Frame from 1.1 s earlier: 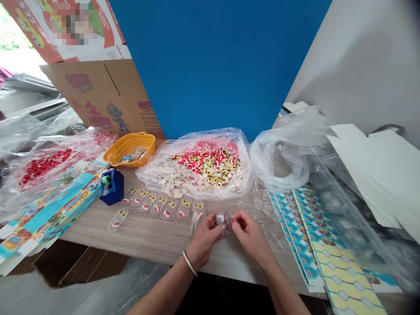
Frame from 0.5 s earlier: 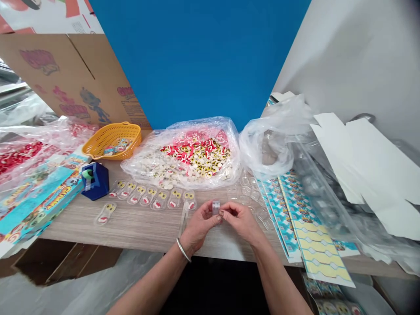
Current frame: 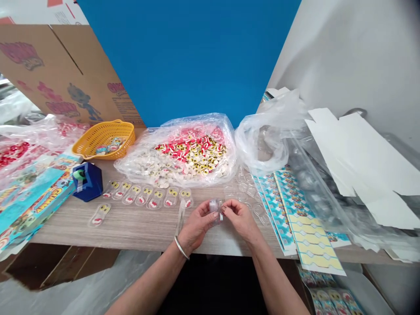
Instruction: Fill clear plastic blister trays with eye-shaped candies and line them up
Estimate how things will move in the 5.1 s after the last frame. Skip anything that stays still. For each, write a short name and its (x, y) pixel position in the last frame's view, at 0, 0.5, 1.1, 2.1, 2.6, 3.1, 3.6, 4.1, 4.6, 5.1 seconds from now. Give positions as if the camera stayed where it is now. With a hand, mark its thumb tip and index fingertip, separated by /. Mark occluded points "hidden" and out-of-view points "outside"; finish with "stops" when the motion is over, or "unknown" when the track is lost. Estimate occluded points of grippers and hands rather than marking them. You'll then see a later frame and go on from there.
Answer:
clear plastic blister tray: (220, 213) (247, 180) hidden hidden hidden hidden hidden hidden hidden hidden
clear plastic blister tray: hidden hidden hidden (219, 211) (242, 191) hidden hidden hidden hidden hidden
clear plastic blister tray: hidden hidden hidden hidden hidden (221, 209) (245, 183) hidden hidden hidden
right hand: (221, 209)/(221, 213) (252, 184)/(250, 182) (222, 212)/(222, 216) (220, 209)/(219, 213) (242, 190)/(239, 193) (222, 210)/(220, 215) (251, 181)/(249, 185) (224, 209)/(223, 214) (230, 200)/(227, 199) (226, 207)/(226, 212)

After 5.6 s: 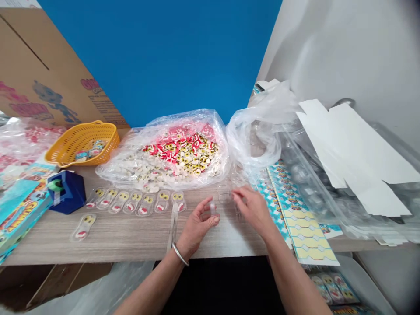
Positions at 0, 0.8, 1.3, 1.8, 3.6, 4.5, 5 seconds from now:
clear plastic blister tray: (213, 210) (212, 208) (207, 204) (208, 201) (184, 171) (184, 173) (188, 177)
clear plastic blister tray: hidden (215, 211) (234, 178) hidden hidden hidden hidden
left hand: (220, 218)/(212, 198) (218, 216)/(214, 198) (211, 202)/(208, 194) (208, 201)/(205, 193) unknown
right hand: (232, 194)/(229, 193) (217, 209)/(217, 214) (237, 179)/(236, 181) (225, 189)/(222, 187) (189, 168)/(183, 162) (189, 167)/(186, 169) (194, 163)/(191, 167)

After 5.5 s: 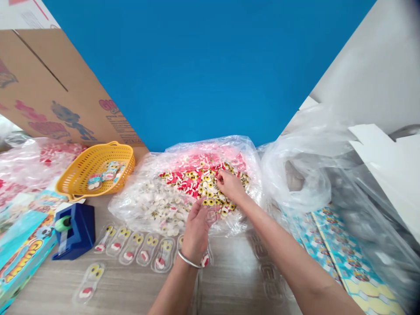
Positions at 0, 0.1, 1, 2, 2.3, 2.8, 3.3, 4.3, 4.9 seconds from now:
clear plastic blister tray: (211, 212) (212, 212) (227, 223) (250, 229) (262, 260) (261, 251) (278, 253) (272, 250) (212, 292)
yellow eye-shaped candy: (209, 202) (210, 203) (226, 213) (247, 219) (260, 248) (259, 240) (277, 240) (271, 240) (211, 277)
red and white mouth-shaped candy: hidden hidden (228, 229) (255, 241) (268, 274) (266, 263) (283, 265) hidden (211, 313)
left hand: (210, 205)/(205, 199) (210, 205)/(206, 199) (222, 212)/(225, 208) (254, 230)/(244, 213) (269, 259)/(257, 237) (269, 247)/(256, 231) (286, 249)/(273, 232) (278, 248)/(270, 232) (208, 293)/(204, 268)
right hand: (219, 180)/(217, 180) (218, 180)/(216, 178) (233, 226)/(229, 226) (297, 181)/(291, 180) (309, 215)/(302, 213) (283, 166)/(286, 159) (295, 191)/(289, 185) (275, 267)/(270, 247) (226, 309)/(224, 285)

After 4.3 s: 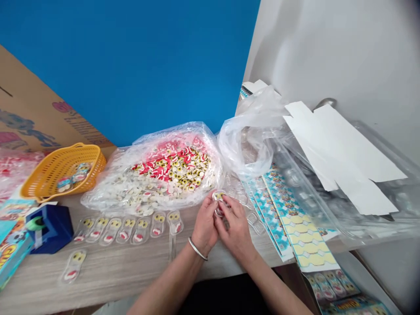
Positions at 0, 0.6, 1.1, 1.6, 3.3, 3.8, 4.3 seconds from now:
clear plastic blister tray: (219, 203) (178, 242) (96, 261) (87, 263) (83, 266) stops
clear plastic blister tray: hidden hidden hidden (227, 232) (186, 197) (187, 199) (192, 204)
yellow eye-shaped candy: (219, 197) (178, 233) (136, 244) (91, 256) stops
red and white mouth-shaped candy: hidden (172, 254) hidden hidden (81, 275) stops
left hand: (221, 200)/(218, 192) (171, 243)/(170, 229) (87, 266)/(88, 259) (97, 255)/(94, 247) (181, 189)/(188, 187) (182, 190)/(187, 190) (189, 196)/(191, 198)
right hand: (220, 214)/(217, 201) (185, 249)/(188, 238) (178, 265)/(177, 257) (221, 247)/(219, 245) (188, 192)/(185, 192) (190, 193)/(184, 189) (200, 210)/(196, 200)

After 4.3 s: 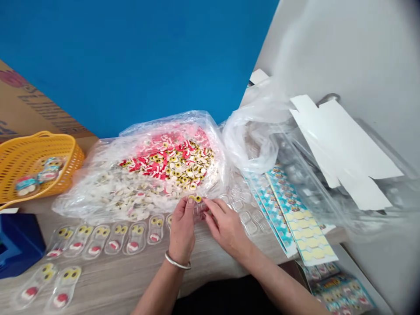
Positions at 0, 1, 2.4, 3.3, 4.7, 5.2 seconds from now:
clear plastic blister tray: (198, 207) (185, 195) (205, 217) (218, 216) (91, 290) (89, 277)
yellow eye-shaped candy: (196, 199) (182, 189) (204, 208) (217, 208) (92, 280) (91, 270)
red and white mouth-shaped candy: hidden hidden (206, 225) (217, 226) hidden hidden
left hand: (195, 198)/(195, 199) (180, 193)/(178, 190) (208, 215)/(205, 208) (219, 215)/(215, 208) (97, 282)/(92, 275) (77, 284)/(79, 278)
right hand: (208, 213)/(202, 201) (197, 164)/(195, 164) (230, 213)/(230, 210) (257, 160)/(254, 154) (220, 255)/(216, 243) (213, 257)/(208, 248)

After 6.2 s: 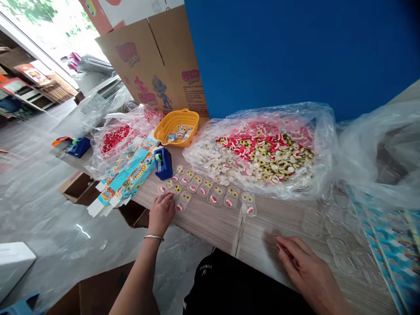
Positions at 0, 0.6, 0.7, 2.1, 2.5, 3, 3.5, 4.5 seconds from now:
clear plastic blister tray: hidden hidden hidden (316, 223) (273, 200) (263, 179) (266, 177) (262, 174)
yellow eye-shaped candy: hidden hidden hidden hidden hidden (276, 164) (268, 171) (261, 168)
left hand: (172, 201)/(175, 196) (177, 192)/(179, 189) (178, 193)/(179, 191) (238, 204)/(231, 198) (281, 195)/(276, 192) (266, 170)/(264, 171) (263, 165)/(268, 166) (266, 165)/(264, 167)
right hand: (280, 249)/(274, 241) (273, 249)/(266, 243) (273, 249)/(266, 242) (309, 234)/(305, 233) (293, 200)/(286, 197) (279, 164)/(276, 166) (274, 171)/(269, 171) (280, 159)/(275, 157)

